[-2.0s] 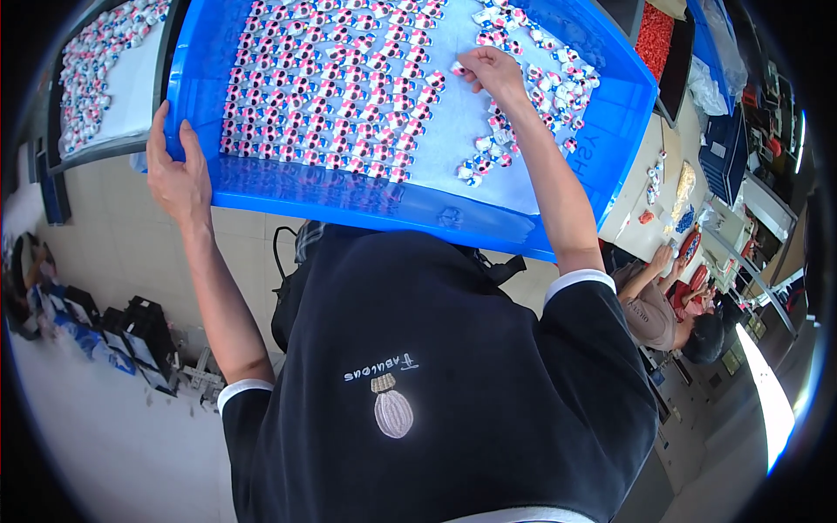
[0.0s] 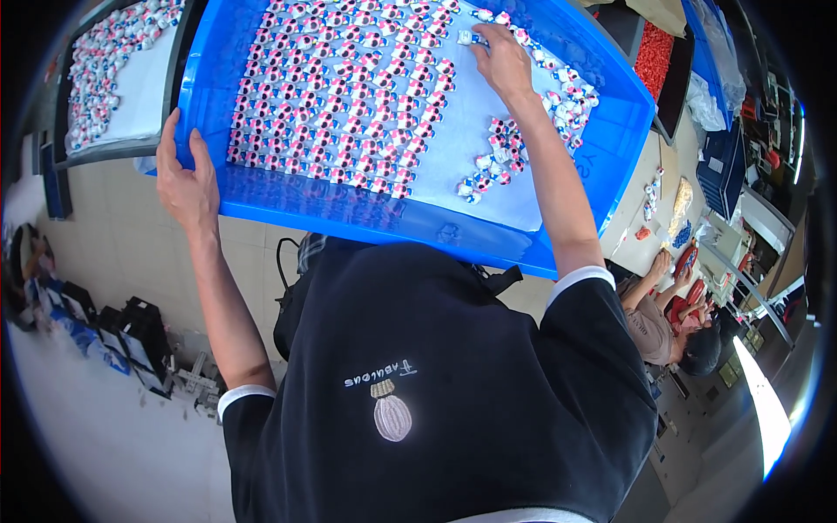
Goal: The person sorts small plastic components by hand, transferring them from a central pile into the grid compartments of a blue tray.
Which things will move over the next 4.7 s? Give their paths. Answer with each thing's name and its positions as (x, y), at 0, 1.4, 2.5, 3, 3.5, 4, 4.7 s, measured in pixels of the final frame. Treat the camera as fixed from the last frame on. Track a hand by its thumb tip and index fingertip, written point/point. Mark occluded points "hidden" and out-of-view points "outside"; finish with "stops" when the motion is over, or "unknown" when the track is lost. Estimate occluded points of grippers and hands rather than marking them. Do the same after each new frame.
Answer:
small white, pink and blue figurine: (467, 38) (455, 57) stops
right hand: (473, 45)/(474, 31) (472, 37)/(473, 26) (482, 29)/(479, 21) (475, 21)/(464, 11) (497, 23)/(504, 22) (482, 24)/(491, 22) (487, 28)/(485, 20)

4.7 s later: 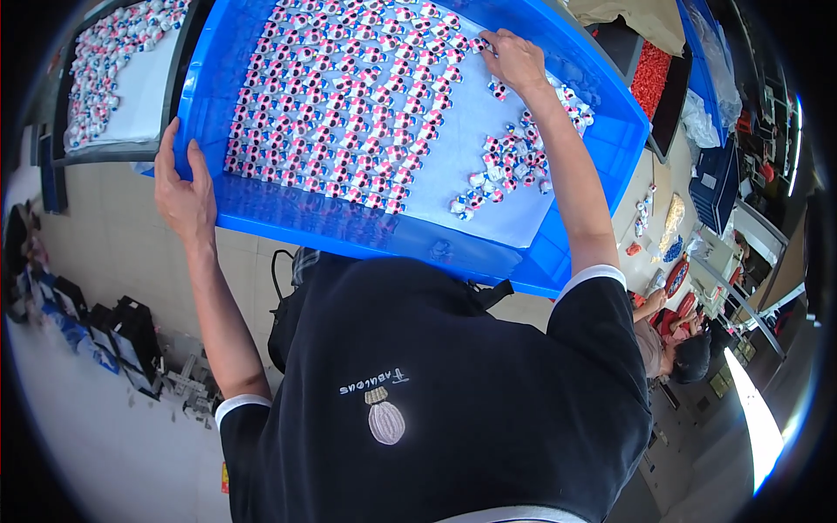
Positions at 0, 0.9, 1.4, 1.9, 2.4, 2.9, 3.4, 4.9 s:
small white, pink and blue figurine: (479, 44) (469, 28) (469, 28) (469, 28) hidden hidden hidden hidden
right hand: (486, 45)/(484, 37) (482, 46)/(486, 37) (460, 61)/(463, 53) (446, 108)/(445, 89) (441, 105)/(442, 90) (443, 113)/(443, 99) (422, 152)/(419, 142) (434, 167)/(432, 153)

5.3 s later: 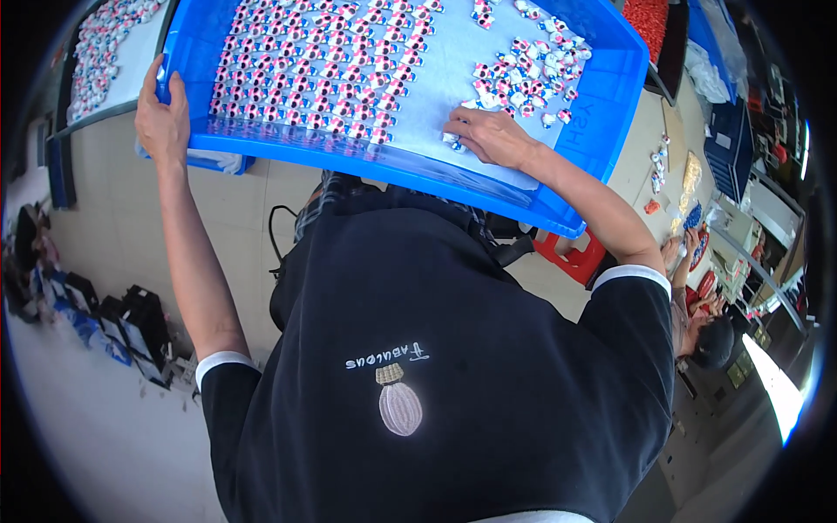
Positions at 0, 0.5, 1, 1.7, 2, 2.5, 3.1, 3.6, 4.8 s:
small white, pink and blue figurine: (452, 139) (434, 134) (424, 139) (404, 143) stops
small white, pink and blue figurine: hidden hidden hidden hidden (464, 154) (435, 120) (409, 123) stops
right hand: (462, 142)/(448, 128) (432, 148)/(430, 131) (426, 149)/(419, 129) (418, 150)/(410, 132) (474, 151)/(459, 138) (445, 128)/(432, 110) (403, 138)/(421, 117) (422, 135)/(425, 117) (442, 109)/(438, 94)

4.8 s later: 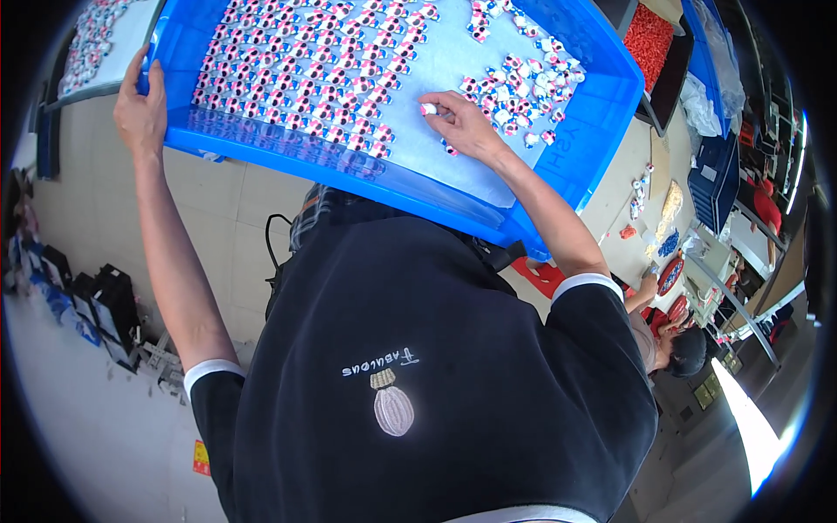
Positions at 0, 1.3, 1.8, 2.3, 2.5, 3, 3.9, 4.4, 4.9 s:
small white, pink and blue figurine: (429, 109) (392, 118) stops
small white, pink and blue figurine: hidden hidden (438, 124) (428, 102) (430, 104) (414, 104) (442, 143) (429, 124) (414, 103)
left hand: (157, 59)/(147, 46) (152, 62)/(141, 49) (147, 67)/(137, 57) (154, 60)/(143, 47) (155, 61)/(142, 47) (158, 58)/(147, 47) (145, 69)/(133, 58) (153, 62)/(141, 51) (157, 57)/(144, 46)
right hand: (423, 116)/(421, 100) (467, 120)/(467, 107) (442, 132)/(447, 123) (435, 109)/(431, 92) (431, 113)/(430, 93) (411, 112)/(414, 92) (620, 131)/(625, 125) (449, 148)/(442, 138) (416, 93)/(418, 93)

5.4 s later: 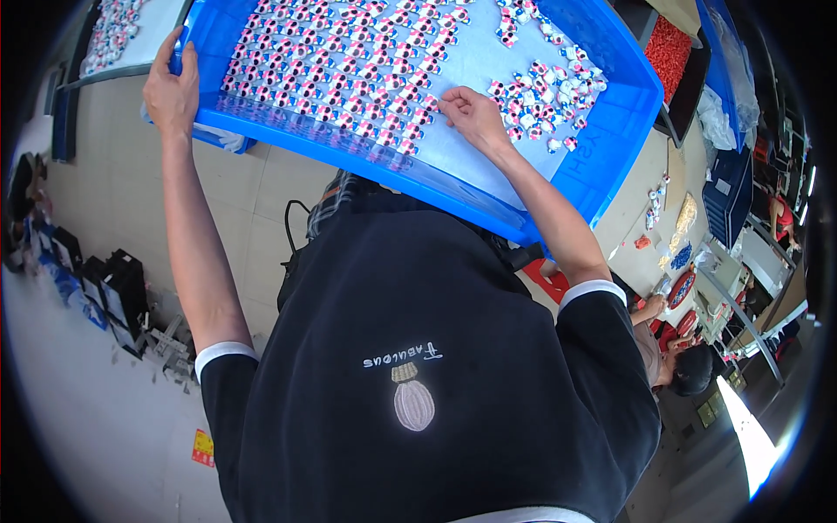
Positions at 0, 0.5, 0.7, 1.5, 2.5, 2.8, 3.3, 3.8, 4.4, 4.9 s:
small white, pink and blue figurine: hidden hidden (515, 132) (445, 86) stops
small white, pink and blue figurine: hidden hidden hidden hidden hidden (500, 105) (467, 57) stops
small white, pink and blue figurine: hidden hidden hidden hidden (496, 123) (496, 123) (496, 123) (493, 120) (478, 50) (467, 50)
right hand: (439, 104)/(441, 104) (485, 117)/(487, 105) (515, 138)/(514, 123) (448, 94)/(451, 79) (459, 68)/(466, 69) (490, 112)/(502, 105) (453, 58)/(469, 61) (492, 126)/(488, 109) (475, 56)/(480, 46) (501, 43)/(511, 36)

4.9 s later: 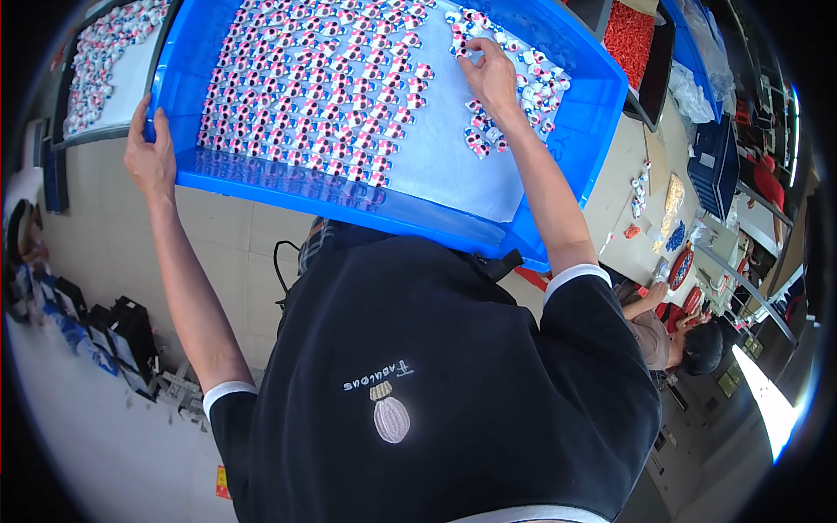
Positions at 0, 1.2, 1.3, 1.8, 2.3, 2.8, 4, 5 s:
small white, pink and blue figurine: (462, 50) (430, 61) stops
small white, pink and blue figurine: hidden (460, 47) (459, 48) (437, 47) stops
small white, pink and blue figurine: hidden (460, 30) (460, 30) (459, 29) (441, 34) (435, 31) stops
small white, pink and blue figurine: hidden hidden hidden hidden hidden hidden (461, 15) (443, 9)
right hand: (458, 60)/(467, 50) (448, 51)/(463, 39) (446, 53)/(461, 40) (459, 35)/(467, 26) (451, 33)/(449, 26) (461, 21)/(446, 11) (466, 19)/(467, 14) (485, 24)/(482, 17)

